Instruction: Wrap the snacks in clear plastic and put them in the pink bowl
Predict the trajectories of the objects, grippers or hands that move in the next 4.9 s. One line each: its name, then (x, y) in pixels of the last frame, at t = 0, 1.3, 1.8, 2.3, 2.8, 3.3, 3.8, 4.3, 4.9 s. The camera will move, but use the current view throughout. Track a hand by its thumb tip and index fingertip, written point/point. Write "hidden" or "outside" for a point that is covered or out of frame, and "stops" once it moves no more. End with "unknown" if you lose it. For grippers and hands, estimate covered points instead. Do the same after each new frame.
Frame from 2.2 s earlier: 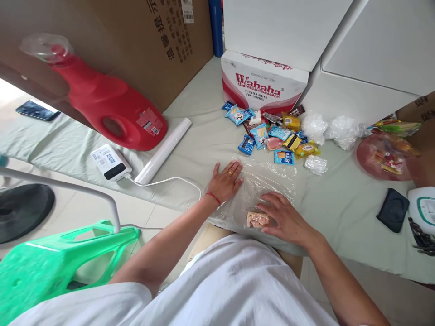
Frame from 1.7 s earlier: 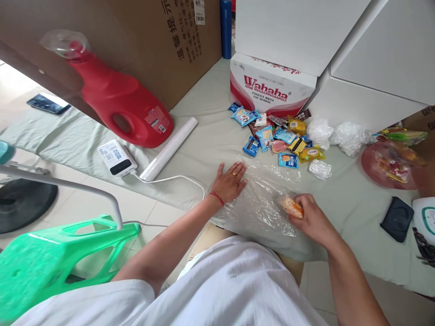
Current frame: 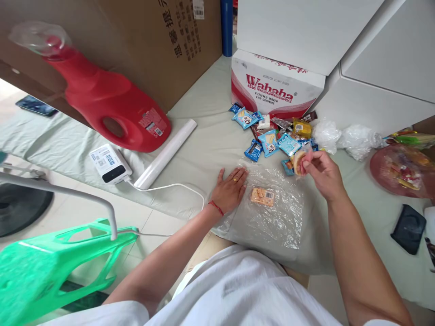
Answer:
pink snack packet: (300, 163) (264, 196) (264, 196) (264, 196) (270, 197) (269, 195) (262, 193) (258, 193) (265, 194)
clear plastic sheet: (266, 206) (264, 206) (264, 199) (262, 187) (264, 185) (267, 193) (261, 191) (262, 196) (271, 200)
left hand: (245, 185)/(249, 172) (233, 222)/(237, 212) (228, 206)/(230, 206) (230, 171)/(233, 168) (261, 203)/(271, 197) (260, 201)/(264, 199) (256, 202)/(261, 203) (239, 179)/(234, 181) (259, 191)/(260, 199)
right hand: (300, 164)/(301, 163) (288, 250)/(284, 238) (300, 229)/(293, 230) (300, 191)/(297, 187) (272, 194)/(265, 192) (268, 172)/(268, 172) (267, 201)/(255, 190) (258, 209)/(248, 198) (261, 226)/(254, 211)

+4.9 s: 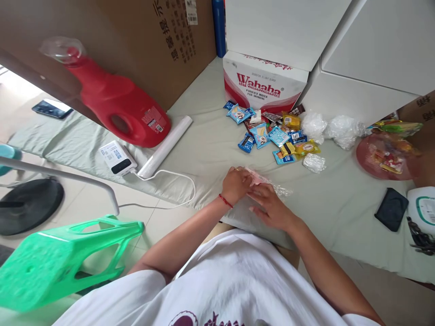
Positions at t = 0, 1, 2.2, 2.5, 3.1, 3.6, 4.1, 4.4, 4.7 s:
pink snack packet: (256, 180) (267, 190) hidden hidden hidden hidden hidden hidden hidden
clear plastic sheet: (260, 182) (268, 191) (357, 150) (375, 142) stops
clear plastic sheet: (314, 163) (314, 163) (314, 163) (314, 163) (263, 175) (267, 190) (278, 186) (274, 187) (274, 192)
left hand: (251, 177)/(252, 185) (265, 194)/(270, 191) (233, 196)/(238, 194) (233, 196)/(238, 194) (252, 188)/(250, 180) (255, 189)/(252, 182) (263, 188)/(263, 190) (267, 187)/(261, 189) (263, 187)/(258, 189)
right hand: (252, 206)/(246, 195) (280, 193)/(270, 193) unknown

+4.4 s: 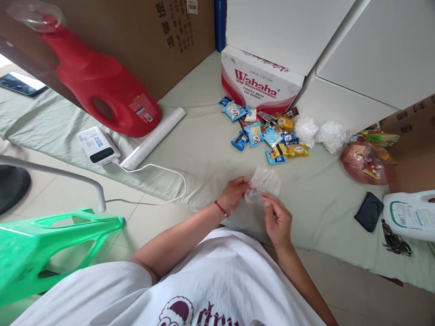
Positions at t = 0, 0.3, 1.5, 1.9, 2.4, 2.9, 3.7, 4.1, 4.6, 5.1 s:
clear plastic sheet: (264, 185) (264, 190) (261, 187) (260, 187) (254, 194) (251, 194) (252, 189) (253, 186) (245, 193) (248, 193)
left hand: (257, 184)/(251, 187) (253, 185)/(248, 187) (243, 167)/(241, 172) (240, 165)/(238, 171) (237, 169)/(233, 169) (217, 183)/(210, 172) (227, 182)/(229, 172) (226, 174)/(228, 176) (223, 179)/(222, 182) (220, 176)/(224, 176)
right hand: (265, 203)/(261, 198) (288, 186)/(278, 188) (267, 197)/(267, 193) (249, 195)/(247, 196) (274, 178)/(275, 181) (262, 159)/(262, 162) (281, 145)/(278, 141) (245, 190)/(240, 182) (241, 172)/(241, 163) (224, 179)/(226, 165)

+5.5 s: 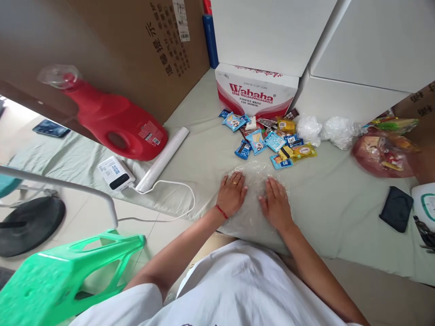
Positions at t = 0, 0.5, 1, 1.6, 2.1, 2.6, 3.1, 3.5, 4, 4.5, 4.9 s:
clear plastic sheet: (255, 201) (263, 205) (263, 205) (263, 205) (263, 205) (263, 205) (263, 205) (263, 205) (263, 205) (263, 200) (263, 196)
light blue snack packet: (256, 141) (256, 141) (273, 140) (260, 192) (259, 188) (258, 195) stops
yellow snack packet with black stripe: (285, 153) (285, 153) (285, 153) (285, 153) (285, 153) (283, 152) (270, 183) (265, 187) (262, 193) (268, 194) (268, 194)
right hand: (261, 196)/(264, 180) (276, 164)/(279, 158) (275, 149)/(276, 136) (273, 171)/(277, 173) (263, 198)/(256, 184) (282, 154)/(288, 148) (270, 192)/(272, 189) (261, 199)/(259, 179) (265, 203)/(258, 184) (286, 233)/(282, 224) (290, 231)/(284, 232)

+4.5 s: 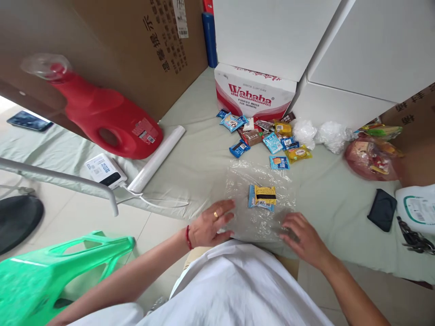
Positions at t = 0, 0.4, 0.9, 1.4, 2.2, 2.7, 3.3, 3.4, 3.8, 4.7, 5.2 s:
clear plastic sheet: (260, 201) (260, 197) (259, 188) (261, 188) (259, 190) (261, 194) (253, 192) (254, 193) (253, 194) (260, 195) (268, 196)
left hand: (230, 229)/(234, 215) (224, 214)/(229, 216) (226, 176)/(226, 174) (262, 208)/(269, 201) (259, 199)/(262, 201) (241, 187)/(241, 178) (232, 182)/(231, 171) (236, 184)/(232, 167) (234, 183)/(236, 182) (262, 186)/(266, 189) (261, 193)/(252, 175)
right hand: (283, 233)/(278, 225) (286, 231)/(281, 232) (287, 195)/(287, 199) (273, 171)/(270, 165) (267, 199)/(255, 193) (261, 203)/(250, 200) (264, 199)/(259, 181) (265, 199)/(256, 185) (263, 204)/(250, 200) (258, 214)/(250, 202) (284, 194)/(285, 188)

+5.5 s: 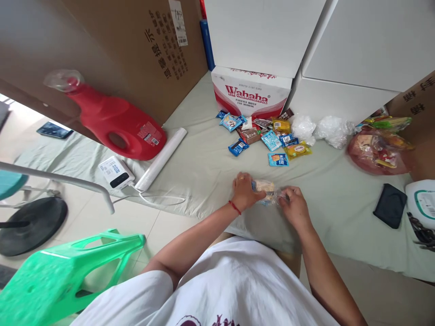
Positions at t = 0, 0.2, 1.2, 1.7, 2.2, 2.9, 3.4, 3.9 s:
clear plastic sheet: (266, 192) (271, 192) (319, 184) (352, 172) (382, 161) (386, 161) stops
light blue snack packet: (262, 195) (269, 193) (317, 184) (350, 172) (381, 162) (386, 161) stops
yellow snack packet with black stripe: (265, 189) (271, 190) (330, 180) hidden hidden hidden hidden hidden
left hand: (263, 193)/(255, 184) (267, 194)/(263, 183) (219, 193)/(214, 184) (219, 200)/(223, 196) (221, 199)/(225, 195) (221, 200)/(226, 200) stops
right hand: (281, 197)/(281, 197) (274, 199)/(274, 199) (320, 188)/(329, 179) unknown

